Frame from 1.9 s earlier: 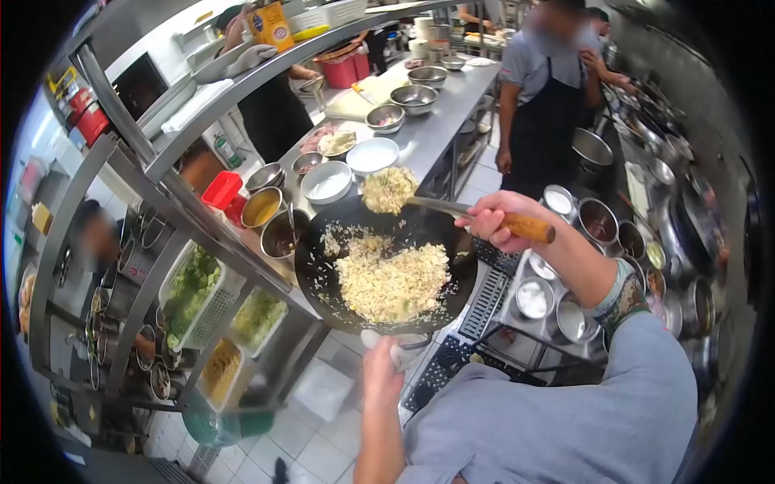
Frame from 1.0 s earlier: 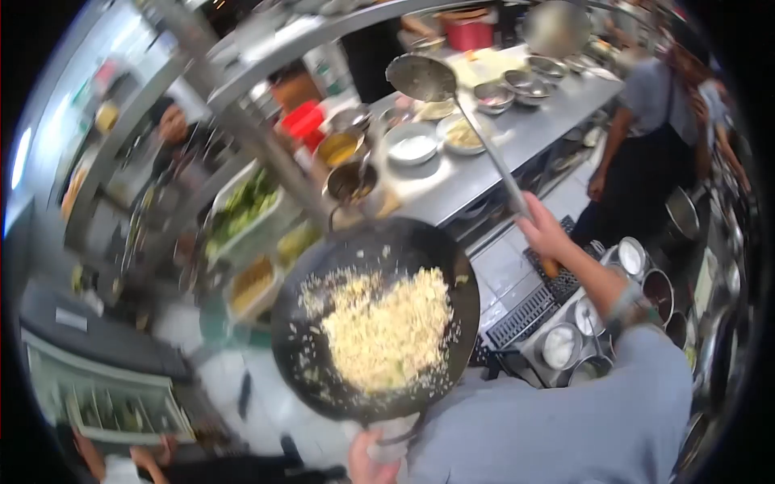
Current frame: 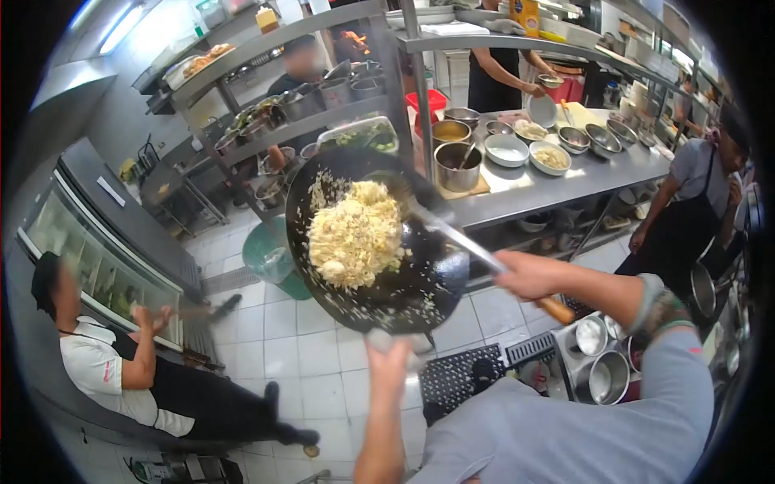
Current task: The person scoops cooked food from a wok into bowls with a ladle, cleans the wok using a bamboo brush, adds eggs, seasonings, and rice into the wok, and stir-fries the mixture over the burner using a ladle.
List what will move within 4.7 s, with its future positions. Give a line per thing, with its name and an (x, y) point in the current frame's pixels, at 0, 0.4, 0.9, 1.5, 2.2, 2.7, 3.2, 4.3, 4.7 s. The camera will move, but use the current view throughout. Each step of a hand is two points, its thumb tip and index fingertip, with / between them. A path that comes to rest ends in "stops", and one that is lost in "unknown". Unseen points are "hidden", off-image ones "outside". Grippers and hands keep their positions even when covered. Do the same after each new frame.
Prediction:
large black wok: (378, 242) (418, 290) (484, 250) (485, 239) (475, 249) (474, 247) (471, 251) (373, 249) (371, 264)
steel ladle with wooden handle: (458, 240) (490, 293) (555, 238) (538, 169) (509, 215) (538, 237) (502, 206) (494, 197) (467, 212)
light gray folded cloth: (395, 347) (417, 380) (472, 325) (471, 320) (448, 322) (447, 321) (449, 332) (405, 344) (409, 356)
left hand: (404, 341)/(398, 325) (411, 370)/(416, 366) (470, 315)/(476, 312) (470, 313)/(477, 314) (448, 313)/(447, 315) (447, 312)/(455, 311) (445, 324)/(452, 322) (398, 343)/(403, 337) (399, 350)/(400, 340)
right hand: (499, 281)/(500, 276) (532, 325)/(526, 326) (581, 259)/(575, 260) (546, 191)/(549, 194) (558, 244)/(547, 222) (581, 263)/(569, 246) (551, 236)/(538, 219) (551, 243)/(534, 230) (518, 255)/(504, 242)

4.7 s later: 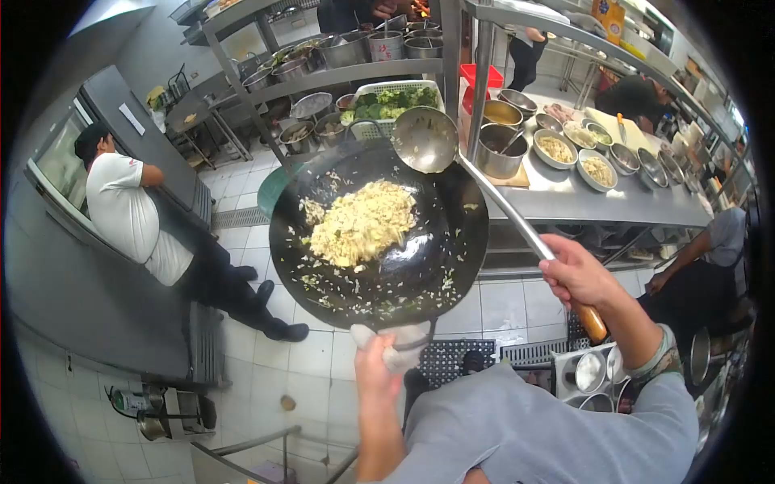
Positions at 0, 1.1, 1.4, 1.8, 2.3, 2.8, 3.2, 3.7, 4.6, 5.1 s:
large black wok: (379, 235) (495, 253) (507, 245) (508, 241) (505, 242) (503, 241) (421, 203) (397, 238) (425, 305) (440, 310)
steel ladle with wooden handle: (499, 203) (565, 274) (605, 229) (588, 175) (587, 167) (606, 160) (504, 226) (522, 234) (549, 312) (573, 308)
light gray folded cloth: (397, 344) (464, 335) (479, 330) (481, 331) (479, 336) (445, 309) (414, 284) (406, 366) (368, 373) (383, 384)
left hand: (387, 335)/(392, 324) (464, 324)/(473, 322) (481, 319)/(485, 315) (480, 317)/(483, 315) (477, 323)/(482, 320) (474, 320)/(479, 322) (407, 284)/(419, 280) (412, 357)/(408, 338) (371, 368)/(379, 360) (379, 374)/(384, 368)
right hand: (542, 268)/(531, 248) (583, 299)/(573, 299) (618, 250)/(610, 248) (589, 194)/(587, 195) (595, 198)/(594, 193) (613, 206)/(614, 190) (552, 300)/(546, 272) (552, 299)/(551, 275) (549, 347)/(545, 339) (562, 348)/(565, 339)

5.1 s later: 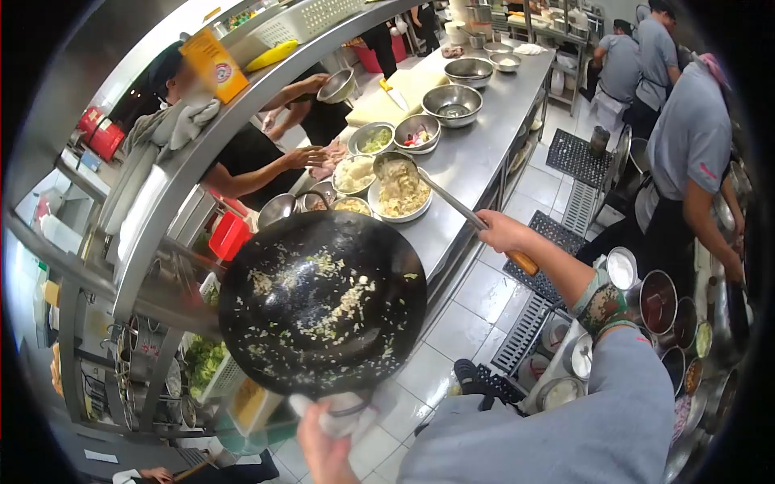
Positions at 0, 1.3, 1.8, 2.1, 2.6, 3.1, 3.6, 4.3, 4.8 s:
large black wok: (322, 304) (322, 213) (321, 220) (306, 213) (312, 271) (549, 415) hidden outside hidden
steel ladle with wooden handle: (453, 203) (432, 194) (448, 183) (438, 203) (469, 245) (590, 434) hidden hidden hidden
light gray folded cloth: (339, 414) (328, 313) (327, 314) (321, 293) (329, 345) (464, 461) outside (637, 451) (637, 431)
left hand: (322, 405)/(327, 398) (316, 297)/(322, 290) (316, 300)/(322, 293) (310, 278)/(317, 276) (314, 347)/(325, 340) outside outside (650, 468)/(645, 469) (653, 443)/(644, 450)
right hand: (483, 238)/(480, 232) (504, 228)/(481, 203) (517, 200)/(491, 184) (509, 228)/(485, 214) (527, 340)/(523, 312) outside unknown

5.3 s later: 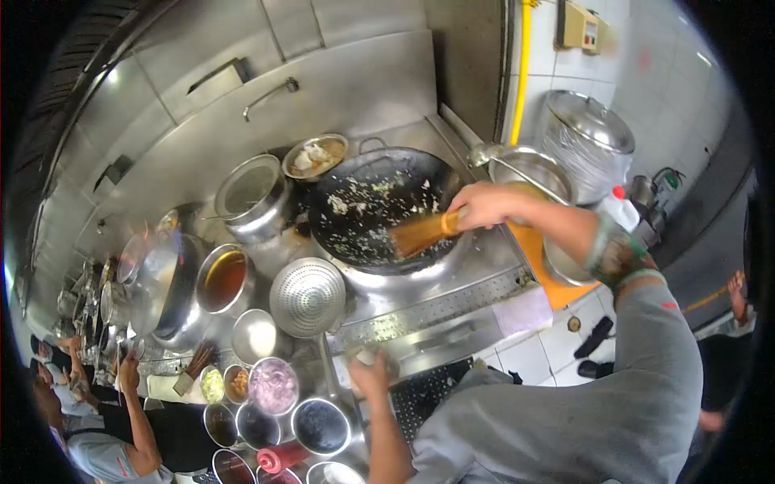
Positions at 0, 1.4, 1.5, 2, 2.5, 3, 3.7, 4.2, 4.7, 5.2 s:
bamboo wok brush: (434, 229) (423, 170) (382, 181) (382, 200) (370, 197) (391, 207) (400, 201) (432, 184) (426, 196) (384, 214)
light gray folded cloth: (369, 362) (370, 371) (370, 371) (370, 371) (370, 371) (370, 371) (362, 369) (365, 370) (407, 282) (397, 291)
left hand: (380, 354)/(359, 353) (435, 403)/(429, 394) (430, 402)/(428, 396) (422, 428)/(413, 423) (422, 413)/(414, 411) (471, 372)/(462, 366) (373, 368)/(351, 369) (364, 372)/(352, 369) (390, 258)/(407, 258) (383, 264)/(397, 263)
right hand: (462, 229)/(459, 221) (450, 175)/(433, 166) (415, 184)/(399, 172) (418, 191)/(399, 183) (404, 203)/(391, 190) (419, 212)/(411, 197) (424, 209)/(419, 200) (455, 184)/(453, 180) (449, 199)/(448, 194) (416, 210)/(408, 202)

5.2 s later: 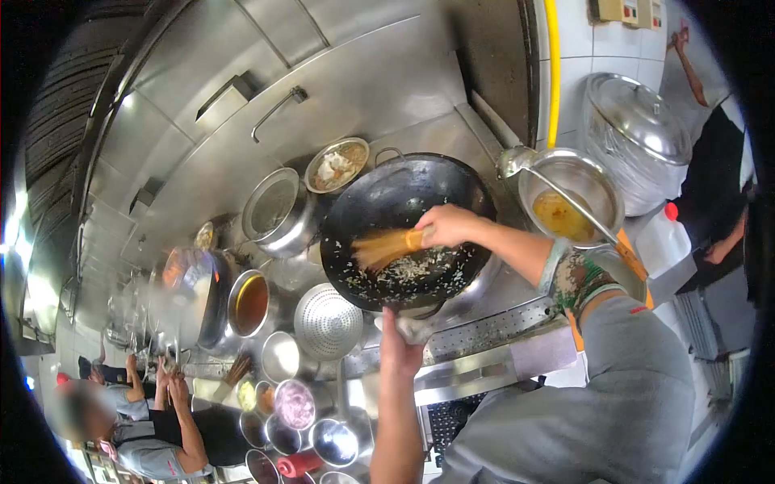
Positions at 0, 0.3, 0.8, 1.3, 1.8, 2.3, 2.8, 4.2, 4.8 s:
large black wok: (407, 232) (409, 233) (420, 244) (495, 289) (664, 360) (685, 415) hidden hidden hidden
bamboo wok brush: (397, 244) (371, 261) (446, 221) (642, 276) (645, 402) (672, 446) (667, 460) (664, 480) outside
light gray folded cloth: (409, 328) (406, 327) (469, 365) (538, 400) (599, 427) (667, 415) (699, 409) hidden hidden
left hand: (387, 310)/(405, 305) (396, 307)/(412, 304) (419, 353)/(424, 346) (440, 456)/(445, 446) (619, 448)/(625, 433) (679, 434)/(680, 429) unknown
right hand: (426, 247)/(421, 232) (406, 264)/(399, 250) (531, 253)/(524, 218) (659, 420)/(682, 378) (640, 475)/(658, 457) unknown

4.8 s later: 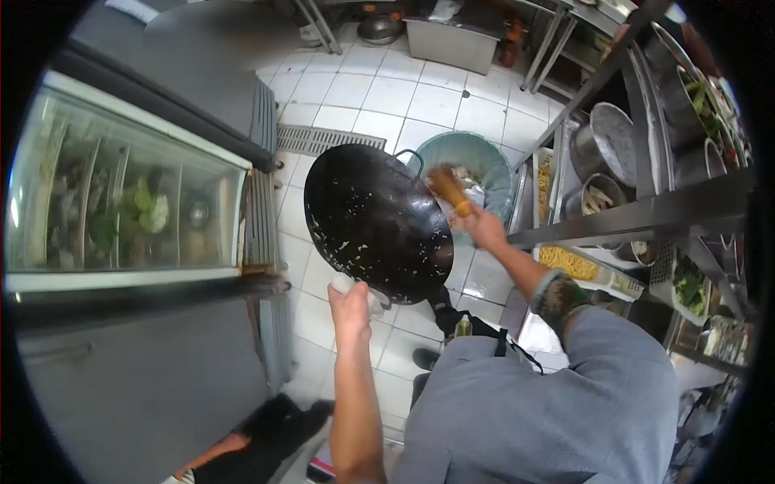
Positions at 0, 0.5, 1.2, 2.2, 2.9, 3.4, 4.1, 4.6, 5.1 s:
large black wok: (378, 224) (353, 300) outside outside outside outside outside outside outside
bamboo wok brush: (453, 196) (470, 208) (409, 370) outside outside outside outside outside outside
light gray folded cloth: (360, 295) (365, 410) outside outside outside outside outside stops
left hand: (364, 282)/(352, 270) (367, 398)/(362, 386) outside outside outside outside outside outside outside
right hand: (465, 221)/(470, 206) (478, 253)/(484, 233) (439, 395)/(426, 388) outside (497, 468)/(500, 464) (504, 478)/(504, 473) outside outside outside

